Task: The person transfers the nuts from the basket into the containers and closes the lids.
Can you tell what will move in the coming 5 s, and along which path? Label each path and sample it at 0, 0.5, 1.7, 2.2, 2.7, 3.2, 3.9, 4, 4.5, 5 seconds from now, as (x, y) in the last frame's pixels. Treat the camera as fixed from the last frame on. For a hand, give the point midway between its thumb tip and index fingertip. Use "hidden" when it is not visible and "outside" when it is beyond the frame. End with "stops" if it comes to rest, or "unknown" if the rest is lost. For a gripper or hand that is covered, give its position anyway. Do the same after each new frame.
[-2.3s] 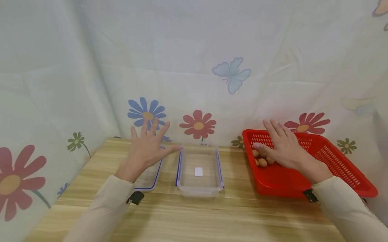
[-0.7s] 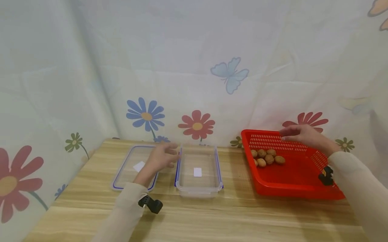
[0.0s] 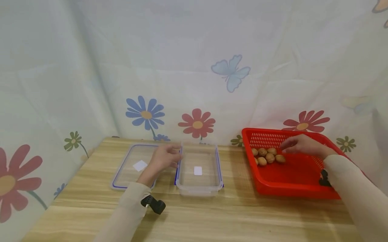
brown walnut: (280, 159) (280, 158) (276, 143) (270, 134) (261, 132) (245, 136) (220, 146) (215, 148) (200, 155) (191, 166)
right hand: (274, 149) (271, 155) (269, 141) (263, 133) (255, 131) (241, 135) (217, 144) (213, 146) (198, 153) (187, 163)

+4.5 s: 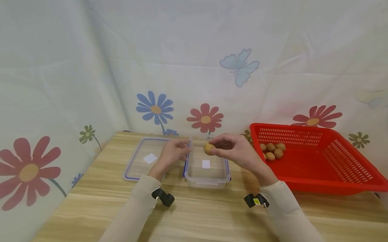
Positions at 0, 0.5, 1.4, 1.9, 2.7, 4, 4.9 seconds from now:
brown walnut: (209, 149) (199, 159) (195, 172) (194, 175) (193, 177) stops
right hand: (207, 147) (196, 157) (190, 170) (190, 172) (191, 174) (214, 146) (247, 123)

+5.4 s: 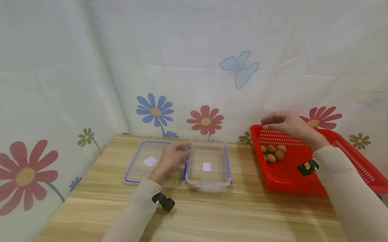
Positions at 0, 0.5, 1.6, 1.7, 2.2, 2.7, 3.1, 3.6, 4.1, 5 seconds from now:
brown walnut: (279, 155) (279, 155) (279, 155) (279, 155) (279, 156) (279, 155) (278, 144) (273, 132) (260, 130) (230, 148)
right hand: (257, 126) (264, 134) (271, 147) (270, 149) (269, 154) (269, 154) (269, 143) (264, 131) (254, 129) (225, 147)

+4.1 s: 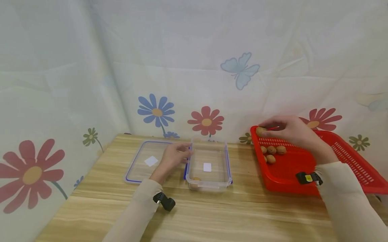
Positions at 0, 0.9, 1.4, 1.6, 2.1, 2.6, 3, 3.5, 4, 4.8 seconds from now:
brown walnut: (261, 132) (231, 149) (220, 158) (217, 160) (212, 167) (208, 175) (207, 178) (207, 179) stops
right hand: (255, 131) (225, 148) (215, 156) (212, 158) (206, 165) (202, 174) (202, 176) (203, 178) (203, 178) (209, 166)

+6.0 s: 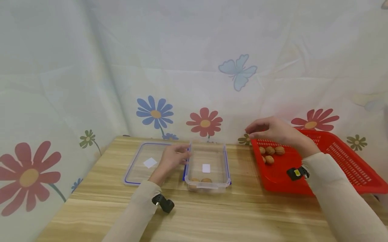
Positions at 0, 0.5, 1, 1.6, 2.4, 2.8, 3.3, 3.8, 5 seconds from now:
brown walnut: (280, 151) (280, 151) (280, 151) (280, 151) (280, 151) (279, 152) (279, 154) (278, 146) (258, 134)
right hand: (243, 135) (256, 133) (265, 135) (270, 140) (270, 147) (271, 150) (272, 152) (271, 143) (253, 133)

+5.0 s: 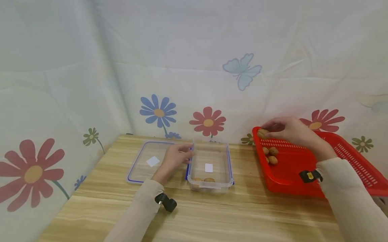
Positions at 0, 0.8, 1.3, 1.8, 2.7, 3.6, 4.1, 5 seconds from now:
brown walnut: (263, 134) (236, 149) (226, 159) (223, 167) (221, 178) stops
right hand: (257, 133) (232, 148) (222, 157) (217, 165) (216, 176) (217, 171) (229, 154) (257, 131)

